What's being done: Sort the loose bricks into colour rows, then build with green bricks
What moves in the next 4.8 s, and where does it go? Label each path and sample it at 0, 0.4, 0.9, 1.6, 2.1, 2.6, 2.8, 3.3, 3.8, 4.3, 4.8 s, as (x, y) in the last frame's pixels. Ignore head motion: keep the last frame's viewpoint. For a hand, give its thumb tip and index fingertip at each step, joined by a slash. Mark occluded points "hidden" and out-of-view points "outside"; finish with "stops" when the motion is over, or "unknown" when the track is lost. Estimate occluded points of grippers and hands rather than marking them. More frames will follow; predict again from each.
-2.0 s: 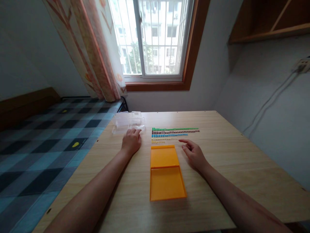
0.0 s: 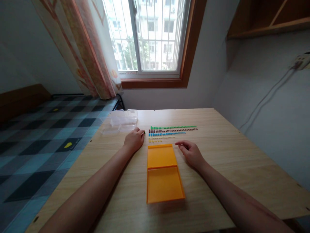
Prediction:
green brick: (145, 133) (145, 142) (146, 156) (160, 183) (159, 184) (155, 177) stops
left hand: (145, 134)/(145, 133) (141, 142)/(142, 143) (142, 158)/(144, 155) (154, 177)/(158, 172) (150, 170)/(156, 170) (150, 170)/(157, 170) (151, 171)/(157, 170) (151, 171)/(157, 171) (152, 171)/(157, 170) (150, 165)/(155, 164) (149, 158)/(151, 161)
right hand: (180, 146)/(175, 145) (182, 145)/(177, 144) (182, 146)/(178, 146) (173, 169)/(168, 170) (161, 189)/(159, 183) (159, 181)/(157, 179) (159, 179)/(156, 177) (159, 176)/(158, 178) (159, 176)/(158, 177) (169, 157)/(166, 158) (158, 123)/(156, 123)

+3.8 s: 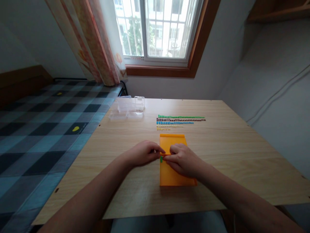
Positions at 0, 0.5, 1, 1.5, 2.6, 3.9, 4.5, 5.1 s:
green brick: (159, 116) (159, 116) (159, 116) (158, 115) (165, 105) (165, 160) stops
left hand: (160, 156)/(164, 156) (158, 150)/(162, 150) (158, 143)/(158, 147) (158, 145)/(159, 148) (158, 146)/(161, 148) (156, 151)/(162, 153) stops
right hand: (167, 161)/(165, 161) (179, 143)/(174, 144) (164, 111)/(163, 111) (159, 115)/(159, 114) (166, 107)/(166, 107) (169, 164)/(170, 166) (168, 162)/(169, 164) (167, 165)/(169, 168)

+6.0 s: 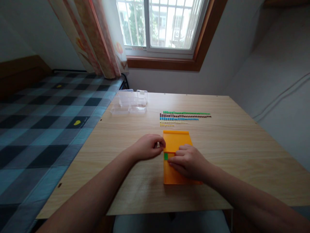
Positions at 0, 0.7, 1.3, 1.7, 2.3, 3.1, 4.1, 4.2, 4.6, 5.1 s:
green brick: (164, 112) (164, 112) (164, 112) (164, 112) (164, 112) (164, 112) (166, 93) (170, 84) (171, 123) (172, 162)
right hand: (171, 162)/(172, 165) (171, 162)/(173, 164) (171, 160)/(174, 164) (176, 156)/(175, 159) (173, 107)/(171, 107) (165, 112)/(164, 111) (167, 94)/(165, 94) (171, 87)/(168, 86) (176, 152)/(174, 155) (175, 162)/(175, 163)

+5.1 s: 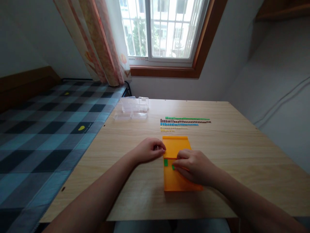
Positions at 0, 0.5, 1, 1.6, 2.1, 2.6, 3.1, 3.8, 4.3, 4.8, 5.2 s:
green brick: (173, 168) (169, 162) stops
green brick: (166, 118) (166, 118) (166, 118) (166, 118) (166, 118) (166, 118) (166, 118) (165, 118) (172, 142) (175, 167) (172, 163)
right hand: (176, 167)/(177, 169) (174, 165)/(173, 166) (174, 164)/(172, 165) (175, 164)/(174, 166) (175, 164)/(175, 167) (180, 142)/(177, 142) (169, 115)/(167, 116) (166, 117)/(165, 117) (174, 142)/(172, 143) (178, 168)/(180, 170) (176, 165)/(176, 168)

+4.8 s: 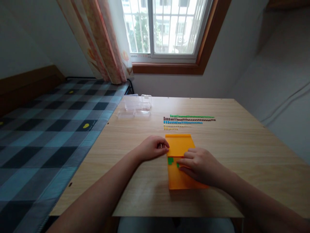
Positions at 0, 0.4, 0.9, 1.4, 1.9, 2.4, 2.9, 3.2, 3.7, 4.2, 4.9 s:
green brick: (178, 165) (175, 161) stops
green brick: (170, 116) (170, 116) (170, 116) (170, 116) (170, 116) (170, 116) (166, 113) (167, 114) (168, 118) (171, 138) (175, 165)
right hand: (181, 166)/(183, 168) (180, 163)/(179, 166) (179, 162)/(177, 163) (179, 162)/(176, 162) (188, 129)/(184, 130) (175, 115)/(170, 115) (166, 112)/(167, 112) (167, 113)/(168, 113) (170, 118)/(170, 120) (179, 169)/(183, 174) (177, 165)/(182, 167)

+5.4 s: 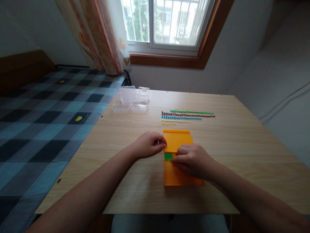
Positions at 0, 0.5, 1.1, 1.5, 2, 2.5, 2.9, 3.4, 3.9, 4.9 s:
green brick: (171, 111) (171, 111) (171, 111) (171, 111) (171, 111) (171, 111) (171, 111) (170, 110) (170, 110) (181, 159)
left hand: (163, 146)/(165, 148) (164, 147)/(165, 148) (164, 146)/(166, 147) (160, 136)/(159, 140) (154, 125)/(151, 131) (154, 119)/(150, 124) (153, 115)/(154, 122) (154, 117)/(154, 123) stops
right hand: (175, 161)/(176, 165) (174, 161)/(174, 164) (187, 144)/(180, 143) (199, 125)/(194, 123) (194, 124)/(189, 123) (178, 109)/(175, 109) (172, 106)/(171, 106) (170, 109)/(169, 111) (169, 110)/(168, 110) (182, 158)/(179, 158)

